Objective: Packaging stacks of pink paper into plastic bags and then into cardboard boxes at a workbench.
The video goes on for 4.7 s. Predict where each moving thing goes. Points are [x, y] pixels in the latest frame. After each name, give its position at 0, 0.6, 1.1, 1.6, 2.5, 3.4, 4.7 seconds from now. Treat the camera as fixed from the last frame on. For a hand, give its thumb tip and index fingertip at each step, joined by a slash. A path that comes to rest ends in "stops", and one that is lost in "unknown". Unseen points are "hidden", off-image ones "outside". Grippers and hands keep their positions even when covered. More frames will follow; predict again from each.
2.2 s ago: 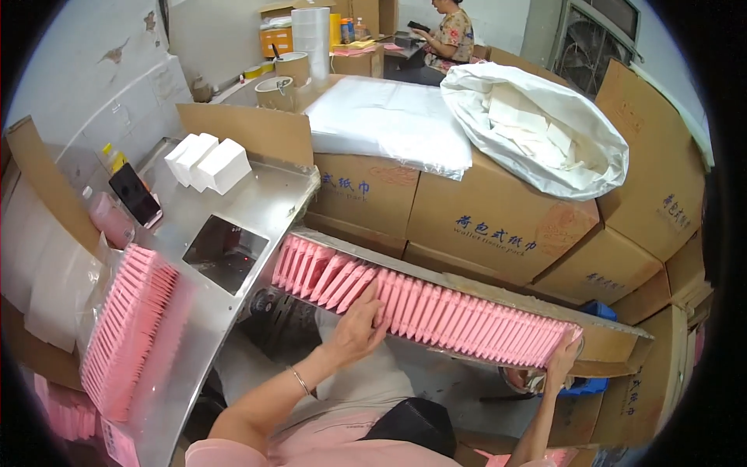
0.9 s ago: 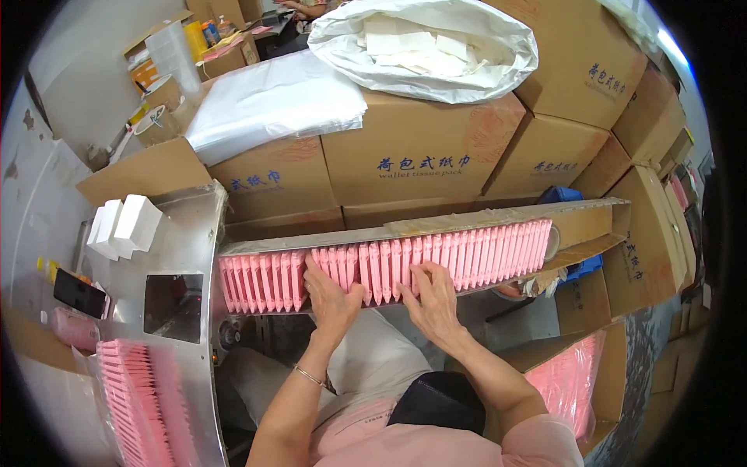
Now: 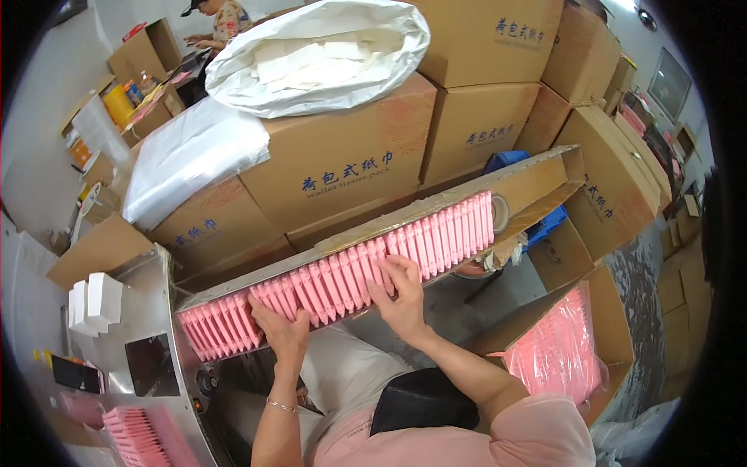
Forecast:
long row of pink tissue packs: [356, 278] [360, 273] [362, 271] [355, 280] [345, 312] outside outside
clear plastic bag of pink tissue packs: [142, 438] [142, 438] [142, 438] [142, 438] [142, 438] [142, 438] outside
left hand: [298, 313]/[250, 293] [294, 313]/[246, 294] [295, 314]/[246, 295] [317, 309]/[256, 292] [318, 357]/[244, 345] outside outside
right hand: [371, 284]/[380, 259] [418, 255]/[421, 227] [443, 227]/[458, 218] [401, 261]/[428, 213] [433, 294]/[464, 231] [191, 452]/[166, 409] [195, 402]/[183, 399]

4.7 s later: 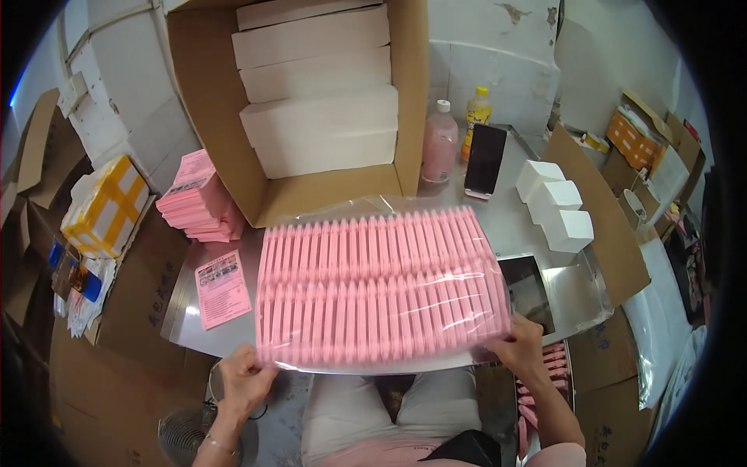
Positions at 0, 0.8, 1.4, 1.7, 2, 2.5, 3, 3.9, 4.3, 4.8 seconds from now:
long row of pink tissue packs: [383, 321] [390, 213] [392, 220] [394, 227] [388, 227] [381, 261] [511, 261] hidden hidden hidden
clear plastic bag of pink tissue packs: [379, 286] [389, 243] [410, 264] [409, 276] [391, 273] [423, 353] [673, 379] hidden hidden hidden
left hand: [278, 364]/[272, 367] [187, 192]/[192, 198] [244, 112]/[243, 130] [245, 100]/[255, 119] [246, 99]/[262, 112] [203, 153]/[216, 174] [286, 316]/[268, 286] outside outside outside
right hand: [484, 344]/[488, 329] [596, 155]/[613, 166] [389, 167]/[407, 157] [392, 221]/[398, 150] [422, 232]/[416, 188] [440, 190]/[434, 190] [448, 228]/[459, 230] unknown

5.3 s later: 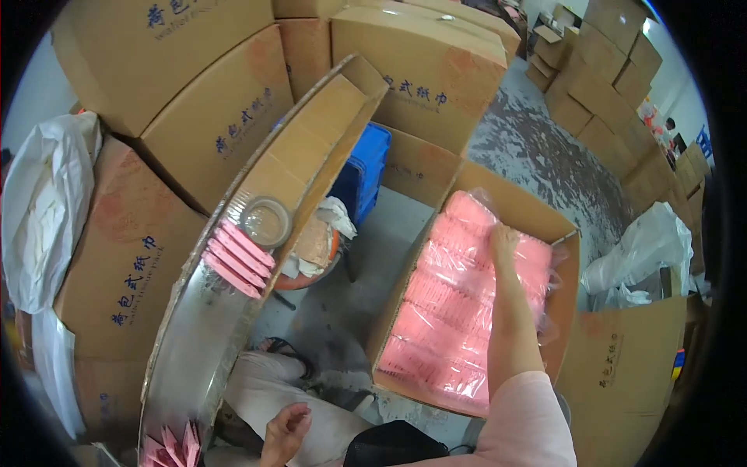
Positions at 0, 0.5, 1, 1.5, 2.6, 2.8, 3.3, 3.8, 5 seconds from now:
small bunch of pink tissue packs: [239, 259] [239, 259] [256, 234] [186, 379] hidden hidden hidden hidden hidden
roll of tape: [265, 223] [265, 223] [225, 288] [193, 348] outside hidden hidden hidden hidden
short row of pink tissue packs: [172, 448] [172, 448] [175, 456] [175, 449] outside stops
left hand: [308, 418]/[304, 407] [300, 424]/[298, 414] [217, 439]/[198, 430] [215, 428]/[197, 407] unknown
right hand: [491, 232]/[492, 232] [454, 215]/[459, 211] [263, 252]/[257, 199] [199, 386]/[182, 326] outside unknown

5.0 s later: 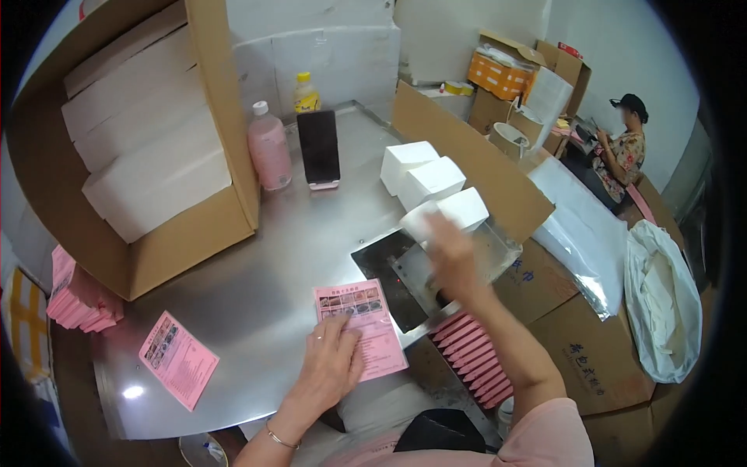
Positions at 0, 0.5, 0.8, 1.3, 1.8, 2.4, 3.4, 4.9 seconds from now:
pink printed wrapper: [360, 329] [328, 328] [330, 317] [335, 322] [341, 322] [332, 289] [426, 278] hidden
pink printed wrapper: [179, 360] [179, 360] [179, 360] [179, 360] [179, 360] [179, 360] [179, 355] [351, 320]
folded white tissue: [421, 222] [333, 328] [315, 321] hidden hidden hidden hidden hidden
left hand: [353, 350]/[348, 336] [343, 352]/[319, 311] [360, 343]/[325, 315] [354, 343]/[321, 326] [343, 341]/[332, 320] [351, 353]/[339, 302] [168, 383]/[162, 368] [348, 369]/[334, 328]
right hand: [428, 247]/[423, 229] [363, 323]/[358, 306] [448, 221]/[454, 221] [450, 217]/[452, 214] [459, 220]/[456, 206] [335, 305]/[327, 282] [450, 253]/[450, 250] [354, 340]/[336, 325]

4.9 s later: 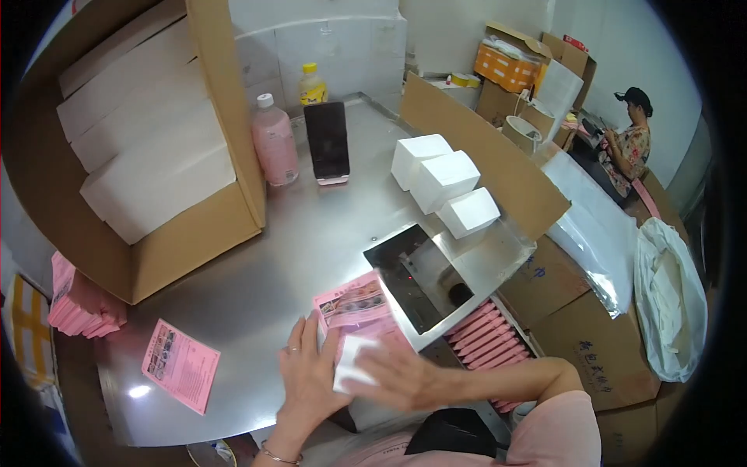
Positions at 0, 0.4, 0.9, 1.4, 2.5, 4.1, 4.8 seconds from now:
pink printed wrapper: [362, 321] [343, 326] [360, 326] [351, 317] [447, 296] hidden hidden
pink printed wrapper: [181, 364] [181, 364] [181, 364] [181, 364] [322, 339] [366, 330] [416, 282]
folded white tissue: [355, 363] [339, 334] hidden hidden hidden hidden hidden
folded white tissue: hidden [470, 202] [472, 206] [354, 345] hidden hidden hidden
left hand: [360, 371]/[345, 330] [361, 359]/[339, 326] [376, 350]/[348, 326] [356, 358]/[344, 314] [317, 367]/[315, 357] [367, 363]/[356, 328] [193, 361]/[188, 347]
right hand: [365, 341]/[347, 326] [435, 237]/[443, 221] [462, 221]/[465, 222] [367, 366]/[355, 351] [470, 225]/[470, 218] [416, 244]/[407, 218] [416, 250]/[410, 240]

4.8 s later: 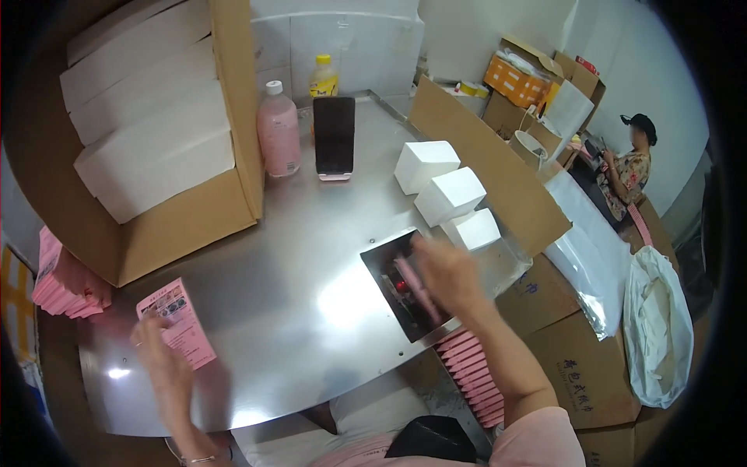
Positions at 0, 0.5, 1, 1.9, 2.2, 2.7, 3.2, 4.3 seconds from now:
pink printed wrapper: [418, 288] [445, 297] hidden hidden hidden hidden hidden hidden
pink printed wrapper: [177, 323] [294, 329] [349, 320] [361, 330] [362, 322] [411, 298] [441, 292] hidden
pink printed wrapper: hidden [162, 316] [162, 316] [162, 316] [162, 316] [162, 316] [162, 312] [368, 330]
folded white tissue: [459, 184] [459, 184] [346, 344] hidden hidden hidden hidden hidden
folded white tissue: hidden hidden [463, 188] [461, 193] [360, 346] hidden hidden hidden
left hand: [183, 349]/[179, 334] [302, 350]/[299, 346] [358, 365]/[331, 315] [358, 356]/[352, 330] [354, 366]/[348, 319] [268, 367]/[270, 350] [158, 344]/[153, 332] [371, 355]/[368, 344]
right hand: [423, 256]/[418, 245] [453, 197]/[457, 191] [361, 355]/[348, 336] [467, 204]/[463, 185] [367, 377]/[354, 355] [419, 289]/[416, 283] [453, 227]/[453, 214] [473, 248]/[468, 226]

